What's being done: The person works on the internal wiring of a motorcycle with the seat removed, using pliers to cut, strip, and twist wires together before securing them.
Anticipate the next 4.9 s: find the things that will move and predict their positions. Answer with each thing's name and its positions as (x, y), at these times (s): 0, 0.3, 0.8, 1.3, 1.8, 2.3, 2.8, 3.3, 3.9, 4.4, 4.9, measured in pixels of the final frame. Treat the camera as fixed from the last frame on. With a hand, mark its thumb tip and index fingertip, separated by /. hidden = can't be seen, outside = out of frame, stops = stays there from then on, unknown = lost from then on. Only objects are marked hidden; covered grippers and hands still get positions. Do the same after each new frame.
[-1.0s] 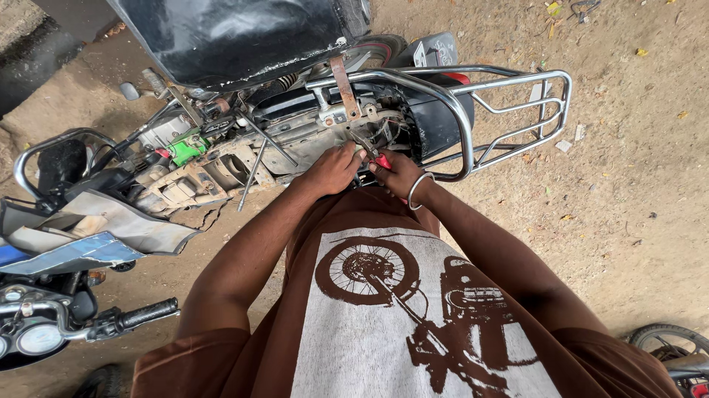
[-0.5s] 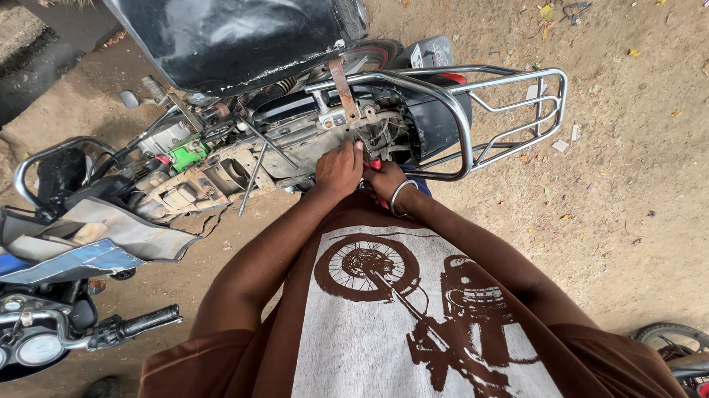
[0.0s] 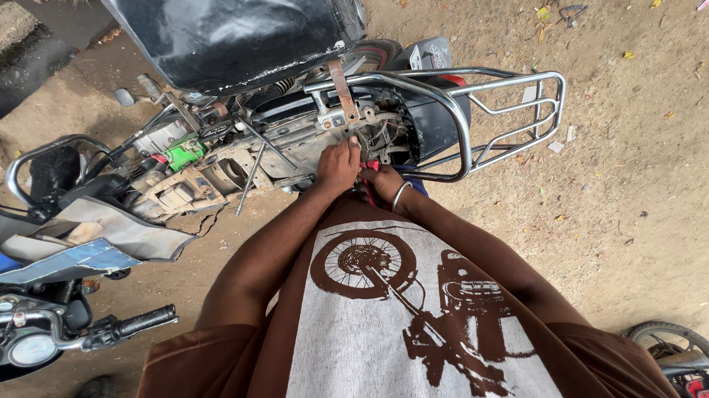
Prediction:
red-handled pliers: (369, 167) (368, 165) (369, 161) (370, 170) (376, 165) (378, 165) (374, 162) (376, 161) (380, 158) (423, 178) (423, 175)
wire bundle with white connectors: (363, 147) (363, 145) (360, 142) (360, 150) (364, 148) (365, 152) (358, 147) (363, 146) (345, 146) (368, 146) (386, 126)
left hand: (355, 141)/(354, 154) (355, 139)/(354, 152) (353, 137)/(352, 153) (357, 140)/(359, 166) (360, 165)/(348, 149) (369, 160)/(351, 154) (357, 133)/(354, 158) (361, 134)/(357, 160) (340, 141)/(346, 167) (366, 162)/(363, 137) (384, 134)/(387, 130)
right hand: (359, 174)/(358, 181) (362, 178)/(361, 173) (361, 176)/(363, 182) (363, 182)/(363, 182) (373, 179)/(376, 174) (368, 176)/(372, 182) (366, 173)/(366, 180) (374, 172)/(376, 167) (370, 168)/(365, 176) (416, 193)/(415, 192) (418, 188)/(424, 169)

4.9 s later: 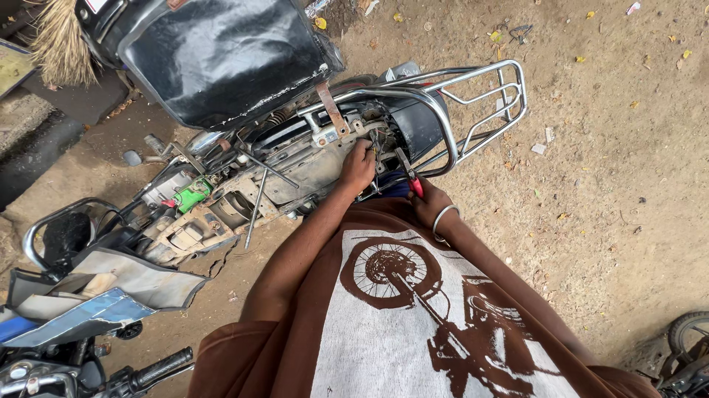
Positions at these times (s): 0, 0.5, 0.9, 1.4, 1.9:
red-handled pliers: (413, 181) (407, 174) (397, 161) (393, 157) (392, 165)
wire bundle with white connectors: (372, 144) (383, 133) (381, 144) (382, 134) (380, 137)
left hand: (372, 151)/(374, 148) (383, 134)/(376, 146) (382, 145)/(383, 155) (378, 125)/(379, 136) (384, 140)/(391, 149)
right hand: (410, 194)/(413, 177) (407, 187)/(411, 155) (396, 173)/(403, 146) (384, 165)/(389, 159) (385, 175)/(390, 169)

